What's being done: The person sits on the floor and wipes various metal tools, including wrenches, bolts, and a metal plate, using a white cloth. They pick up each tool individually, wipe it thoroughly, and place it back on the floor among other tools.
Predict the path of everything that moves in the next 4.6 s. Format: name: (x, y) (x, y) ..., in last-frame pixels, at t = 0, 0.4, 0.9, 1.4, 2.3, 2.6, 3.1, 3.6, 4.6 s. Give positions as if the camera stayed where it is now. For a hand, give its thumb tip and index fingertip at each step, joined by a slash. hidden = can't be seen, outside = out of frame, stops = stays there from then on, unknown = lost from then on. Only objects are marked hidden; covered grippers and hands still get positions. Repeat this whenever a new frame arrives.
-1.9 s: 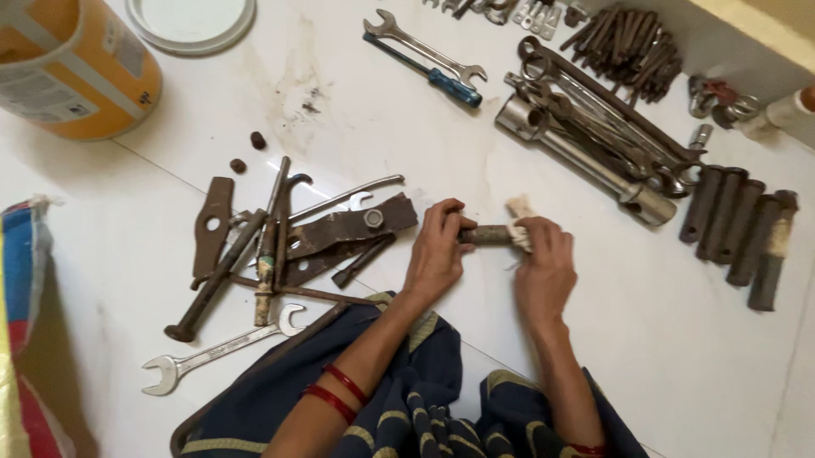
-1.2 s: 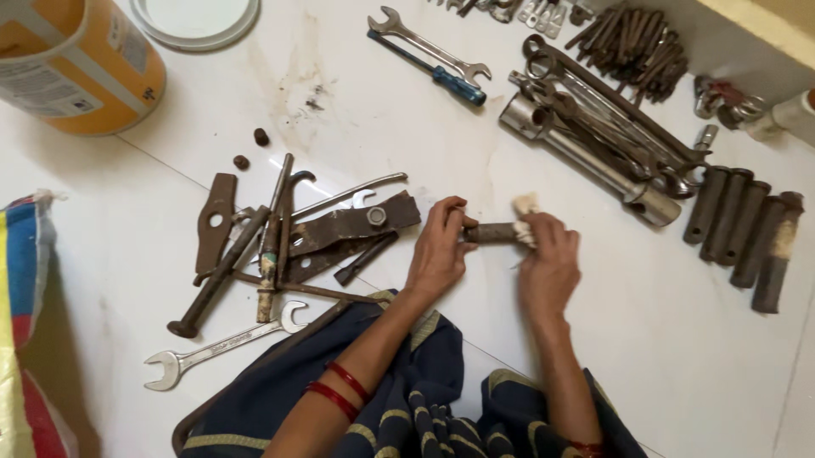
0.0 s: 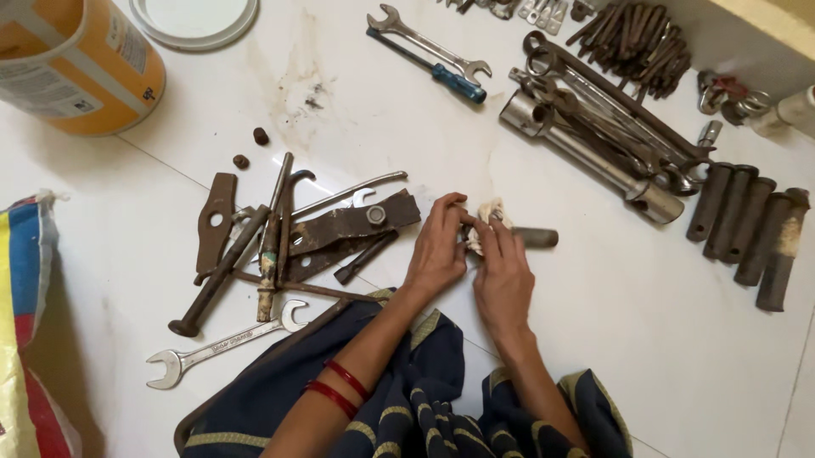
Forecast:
white wiping cloth: (486, 223) (553, 225) (521, 220) (534, 233) (517, 220) (485, 220) (541, 226) (563, 229) (563, 238)
left hand: (457, 244)/(466, 217) (475, 246)/(460, 217) (482, 252)/(475, 219) (467, 248)/(463, 223) (469, 240)/(458, 219) (466, 238)/(456, 223) (478, 238)/(468, 223) (460, 237)/(453, 219) (465, 237)/(459, 220)
right hand: (490, 257)/(480, 225) (555, 255)/(546, 222) (530, 248)/(519, 216) (522, 258)/(522, 228) (513, 251)/(515, 205) (500, 250)/(484, 219) (517, 251)/(513, 216) (565, 244)/(559, 210) (577, 215)/(578, 212)

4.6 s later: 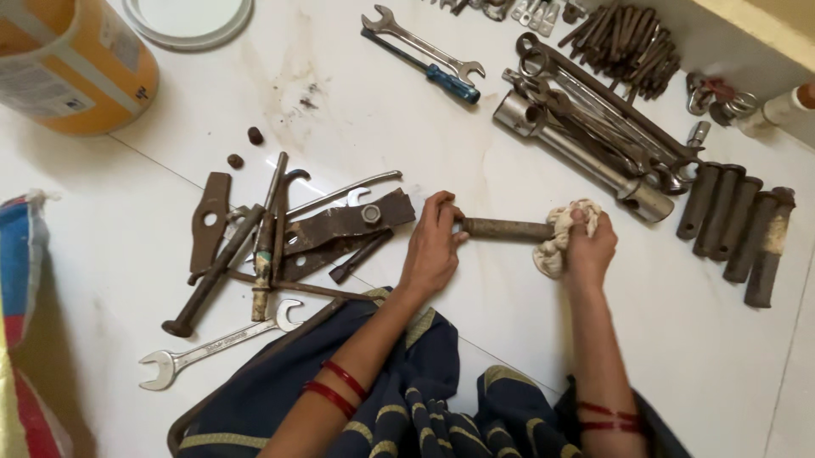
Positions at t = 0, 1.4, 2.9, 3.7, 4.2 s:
dark cylindrical metal pin: (508, 230) (502, 243) (666, 246) (775, 225) (793, 198)
white wiping cloth: (564, 233) (559, 203) (548, 175) (548, 175) (521, 163)
left hand: (465, 233)/(459, 217) (462, 236)/(462, 217) (577, 235)/(592, 203) (596, 244)/(652, 201) (493, 232)/(495, 171)
right hand: (578, 209)/(579, 207) (561, 199)/(593, 181) (650, 248)/(653, 249) (746, 214)/(788, 217) (520, 193)/(531, 162)

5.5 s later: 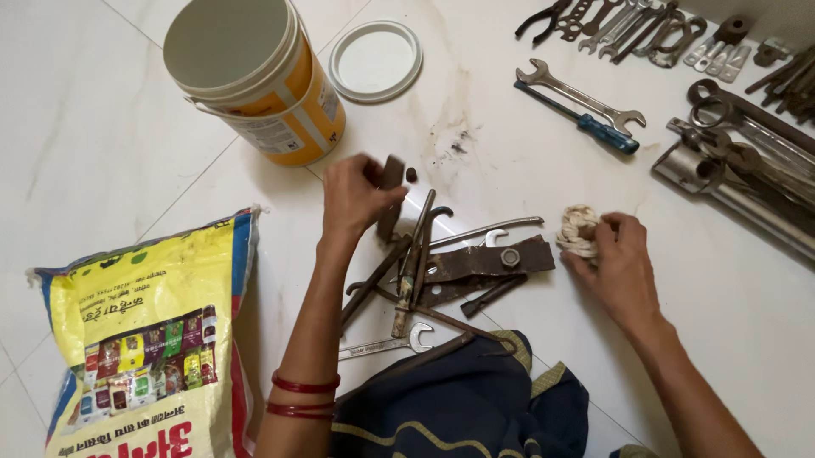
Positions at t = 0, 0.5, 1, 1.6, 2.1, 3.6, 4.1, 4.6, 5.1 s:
white wiping cloth: (579, 232) (682, 266) (708, 311) (698, 276) (618, 270) (652, 273) (605, 274) (710, 290) (719, 293)
rusty flat metal plate with a center hole: (390, 197) (618, 211) (636, 267) (630, 271) (635, 267) (623, 268) (629, 265) (629, 275) (642, 288)
left hand: (404, 191)/(381, 176) (619, 223)/(610, 185) (611, 269)/(605, 250) (591, 254)/(598, 252) (591, 257)/(597, 250) (591, 256)/(596, 251) (587, 257)/(590, 248) (599, 269)/(601, 255) (602, 287)/(619, 276)
right hand: (565, 256)/(588, 233) (676, 268)/(706, 249) (693, 317)/(718, 291) (710, 305)/(695, 262) (634, 286)/(621, 249) (665, 298)/(645, 251) (608, 294)/(593, 250) (721, 303)/(718, 270) (740, 306)/(731, 274)

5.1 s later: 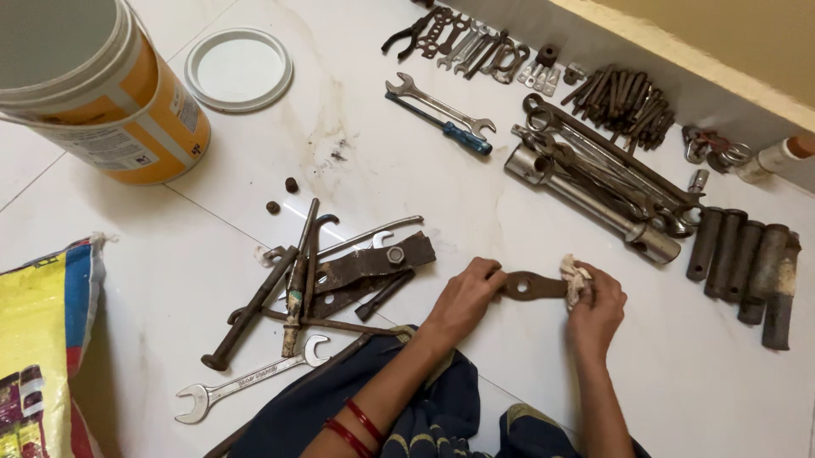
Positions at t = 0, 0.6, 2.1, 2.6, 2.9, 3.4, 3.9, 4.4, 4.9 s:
white wiping cloth: (574, 280) (550, 280) (530, 280) (492, 282) (578, 280) (519, 276) (492, 284) (565, 279) (565, 277)
left hand: (492, 291)/(503, 278) (495, 293)/(489, 270) stops
right hand: (589, 289)/(580, 265) (562, 292)/(567, 271) (551, 296)/(541, 269) (506, 297)/(489, 274) (594, 294)/(587, 271) (533, 291)/(520, 270) (502, 291)/(486, 278) (581, 300)/(573, 271) (573, 297)/(565, 274)

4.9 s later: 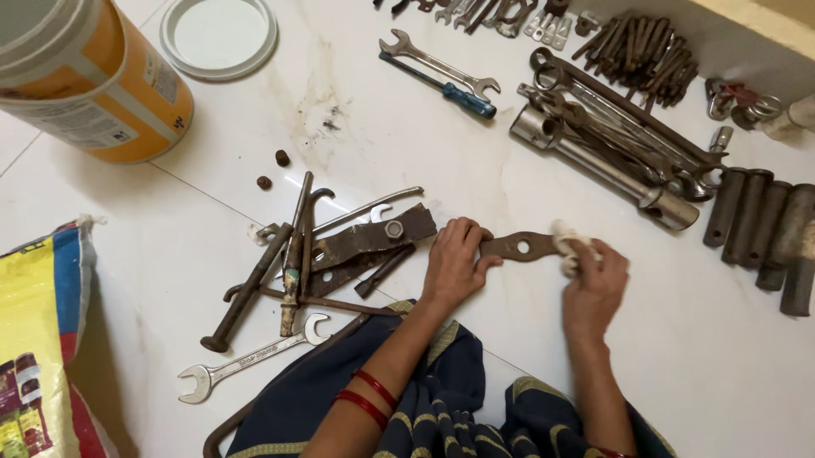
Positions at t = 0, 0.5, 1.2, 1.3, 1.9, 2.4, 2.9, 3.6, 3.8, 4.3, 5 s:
white wiping cloth: (569, 246) (516, 244) (518, 236) (530, 234) (497, 247) (552, 242) (566, 236) (532, 237) (585, 240) (529, 246) (508, 241)
left hand: (501, 262)/(487, 239) (497, 262)/(485, 237) (498, 263)/(487, 238) (503, 261)/(489, 238) (488, 259)/(483, 236) (498, 261)/(487, 239) (497, 259)/(488, 238) (499, 261)/(490, 240) (497, 261)/(488, 241) (496, 260)/(487, 239) (484, 260)/(483, 241)
right hand: (578, 266)/(569, 242) (525, 260)/(517, 239) (526, 253)/(517, 231) (546, 253)/(533, 231) (504, 266)/(498, 244) (562, 259)/(561, 238) (574, 265)/(562, 234) (545, 259)/(530, 233) (590, 260)/(583, 237) (536, 264)/(528, 243) (518, 260)/(513, 241)

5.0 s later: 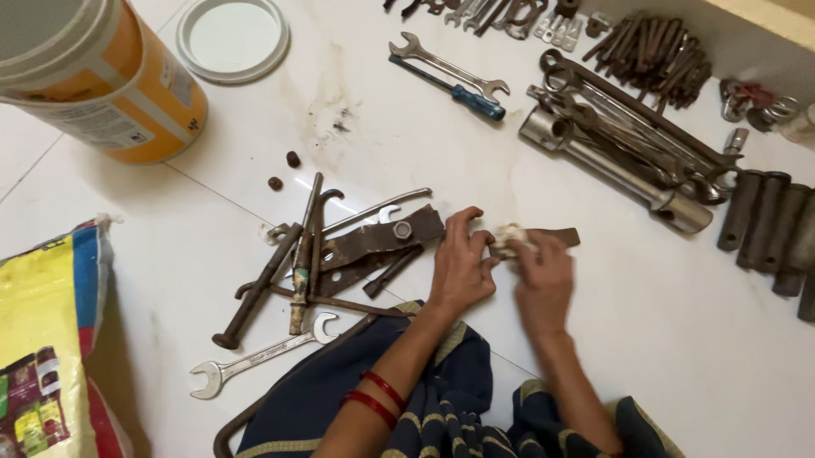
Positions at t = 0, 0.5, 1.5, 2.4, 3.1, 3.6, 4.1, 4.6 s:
white wiping cloth: (509, 242) (594, 261) (533, 249) (541, 242) (524, 251) (564, 228) (558, 228) (510, 246)
rusty flat metal plate with a center hole: (535, 240) (519, 250) (527, 202) (526, 252) (542, 246) (535, 246) stops
left hand: (486, 260)/(485, 242) (496, 266)/(486, 247) (489, 217)/(491, 222) (501, 242)/(506, 259) (506, 244)/(508, 258) (505, 243)/(511, 262) (505, 241)/(512, 260) (502, 243)/(499, 257)
right hand: (519, 261)/(514, 241) (598, 271)/(609, 250) (534, 247)/(546, 227) (548, 259)/(547, 237) (532, 272)/(529, 245) (576, 236)/(577, 220) (576, 237)/(572, 220) (519, 254)/(521, 239)

